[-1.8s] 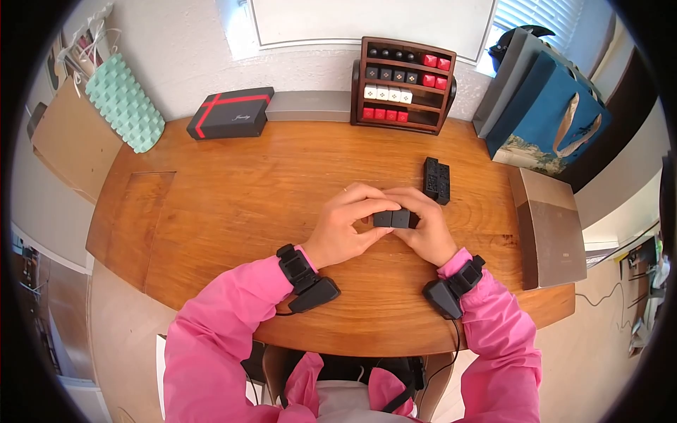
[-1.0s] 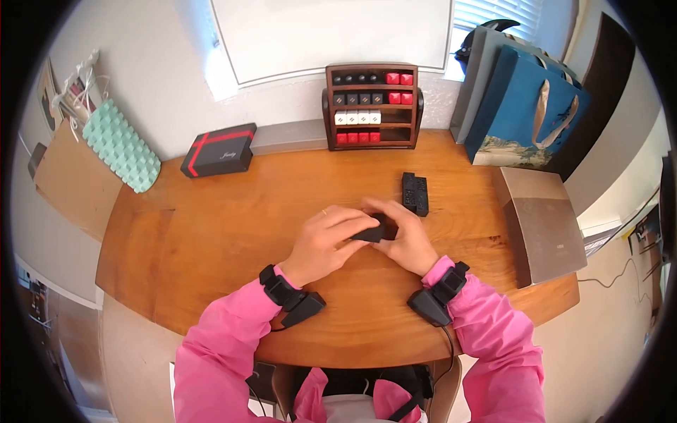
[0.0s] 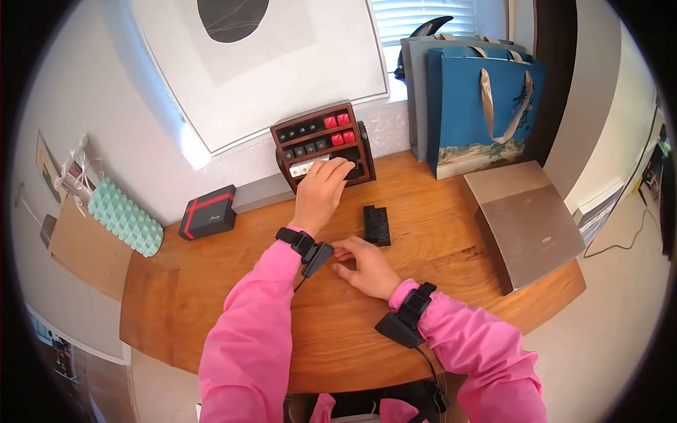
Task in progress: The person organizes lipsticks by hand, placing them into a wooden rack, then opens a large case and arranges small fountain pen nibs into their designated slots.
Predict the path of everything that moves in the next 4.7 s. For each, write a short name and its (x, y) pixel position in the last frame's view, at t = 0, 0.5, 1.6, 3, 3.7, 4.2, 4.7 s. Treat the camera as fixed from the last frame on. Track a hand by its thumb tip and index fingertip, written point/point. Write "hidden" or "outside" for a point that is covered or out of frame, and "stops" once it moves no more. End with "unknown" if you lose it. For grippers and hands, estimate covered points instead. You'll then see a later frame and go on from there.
black patterned square lipstick: (370, 224) (370, 224) (358, 236) (313, 262) (305, 254) (327, 272) (333, 271)
black patterned square lipstick: (382, 226) (382, 226) (371, 233) (337, 261) (355, 239) stops
left hand: (344, 181)/(352, 164) (345, 171)/(351, 150) (346, 243)/(379, 232) (303, 270)/(306, 236) (315, 274)/(301, 230) (319, 277)/(311, 250) (277, 254)/(287, 248)
right hand: (336, 265)/(334, 246) (340, 261)/(339, 229) (329, 279)/(354, 282) (331, 276)/(337, 248) (345, 259)/(342, 235) (323, 284)/(327, 262) (314, 280)/(328, 267)

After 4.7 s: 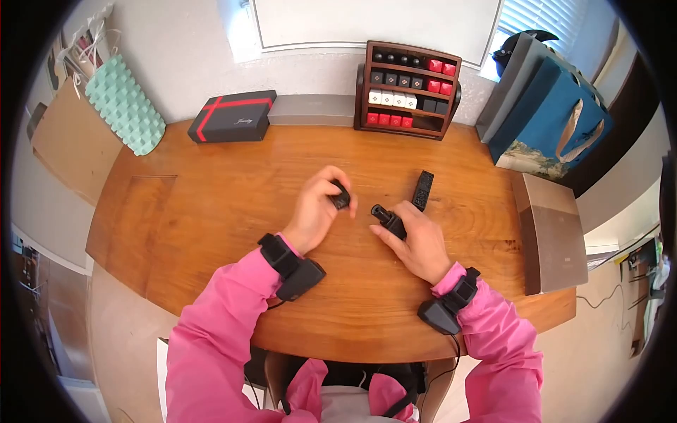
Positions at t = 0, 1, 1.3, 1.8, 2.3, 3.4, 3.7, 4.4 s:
black patterned square lipstick: (391, 222) (393, 242) (393, 243) (393, 244) (386, 227) (382, 216) (383, 219) (438, 198)
left hand: (334, 184)/(348, 180) (388, 252)/(405, 233) (388, 253)/(407, 236) (387, 253)/(406, 237) (389, 229)/(375, 221) (373, 206)/(385, 180) (375, 208)/(382, 180) (377, 205)/(389, 199)
right hand: (374, 228)/(390, 217) (379, 250)/(376, 236) (382, 251)/(377, 236) (386, 249)/(375, 234) (376, 241)/(379, 222) (380, 235)/(383, 212) (379, 237)/(381, 211) (417, 196)/(443, 192)

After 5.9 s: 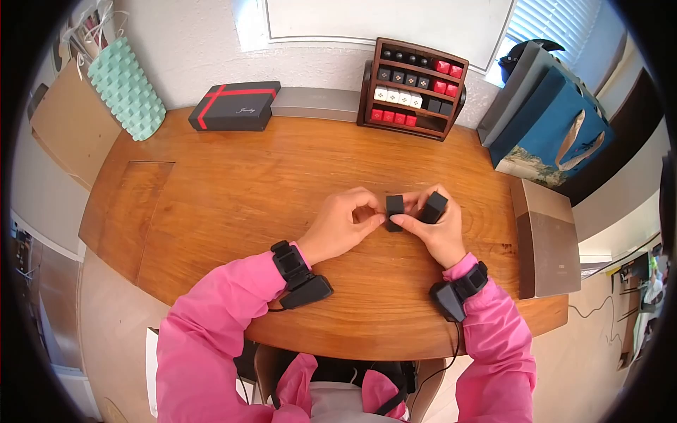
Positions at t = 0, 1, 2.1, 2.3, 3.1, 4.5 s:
black patterned square lipstick: (433, 207) (424, 210) (418, 224) (417, 225) (417, 216) (410, 218)
black patterned square lipstick: (395, 211) (393, 207) (393, 233) (395, 240) (393, 212) (382, 214)
left hand: (379, 223)/(380, 208) (363, 196)/(363, 180) (393, 244)/(402, 228) (394, 250)/(404, 235) (387, 216)/(378, 206) (361, 179)/(376, 183)
right hand: (394, 217)/(417, 206) (386, 219)/(409, 213) (397, 238)/(405, 224) (397, 241)/(407, 227) (387, 226)/(397, 205) (381, 231)/(391, 210)

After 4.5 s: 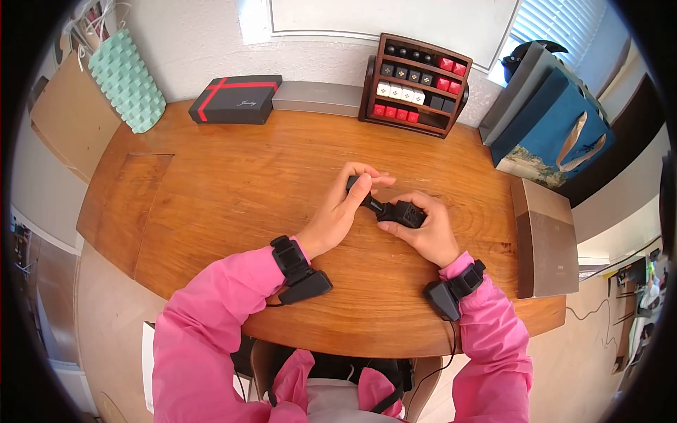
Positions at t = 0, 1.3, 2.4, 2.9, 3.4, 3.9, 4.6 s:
black patterned square lipstick: (410, 215) (421, 205) (405, 234) (425, 161) (450, 134) (447, 131) (442, 125)
black patterned square lipstick: (382, 209) (391, 200) (387, 232) (409, 159) (438, 132) (436, 128) (431, 122)
left hand: (363, 174)/(377, 178) (368, 183)/(373, 180) (394, 245)/(406, 223) (411, 178)/(423, 155) (442, 142)/(457, 128) (441, 138)/(454, 122) (434, 165)/(446, 144)
right hand: (381, 226)/(391, 206) (388, 217)/(398, 199) (382, 243)/(378, 205) (438, 191)/(450, 165) (439, 186)/(451, 164) (437, 186)/(446, 164) (434, 186)/(443, 165)

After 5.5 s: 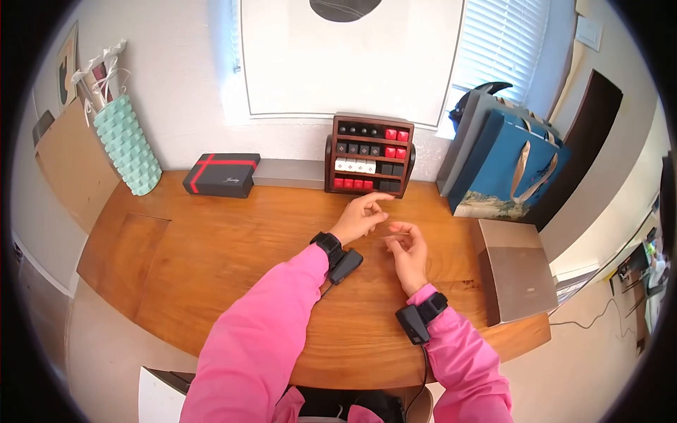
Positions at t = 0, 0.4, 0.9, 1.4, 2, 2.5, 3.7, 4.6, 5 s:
large brown pen nib case: (516, 268) (516, 268) (513, 270) (373, 275) (356, 265) (355, 269) (356, 272) stops
left hand: (386, 217)/(392, 199) (340, 250)/(348, 246) (319, 258)/(327, 256) (308, 241)/(309, 218) (301, 234)/(298, 211) (303, 234)/(303, 213) unknown
right hand: (389, 240)/(393, 224) (454, 262)/(467, 242) (537, 272)/(548, 280) (407, 291)/(434, 270) (398, 213)/(397, 207) (406, 226)/(393, 217) (411, 215)/(406, 215) (408, 233)/(412, 213) (404, 330)/(414, 251)

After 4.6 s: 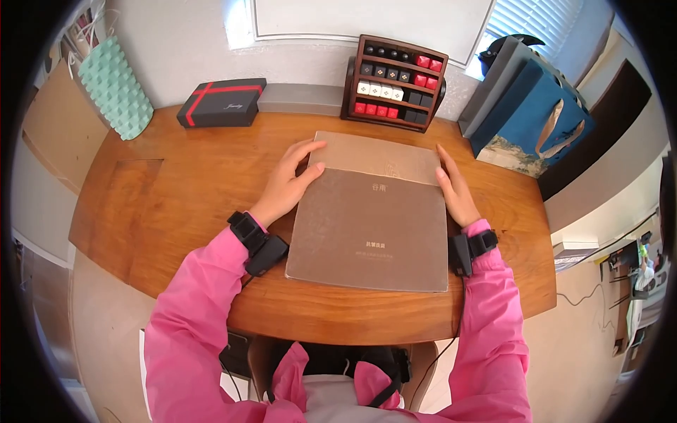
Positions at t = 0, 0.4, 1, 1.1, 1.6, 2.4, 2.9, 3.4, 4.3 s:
large brown pen nib case: (373, 211) (372, 211) (372, 212) (373, 211) (378, 208) (375, 210) (387, 207) (291, 234) (296, 204)
right hand: (437, 169)/(438, 149) (431, 278)/(445, 190) (441, 292)/(440, 219) (447, 291)/(441, 224) (477, 245)/(467, 212) (439, 287)/(442, 236) (487, 261)/(480, 237) (207, 217)/(151, 149) (434, 204)/(439, 200)

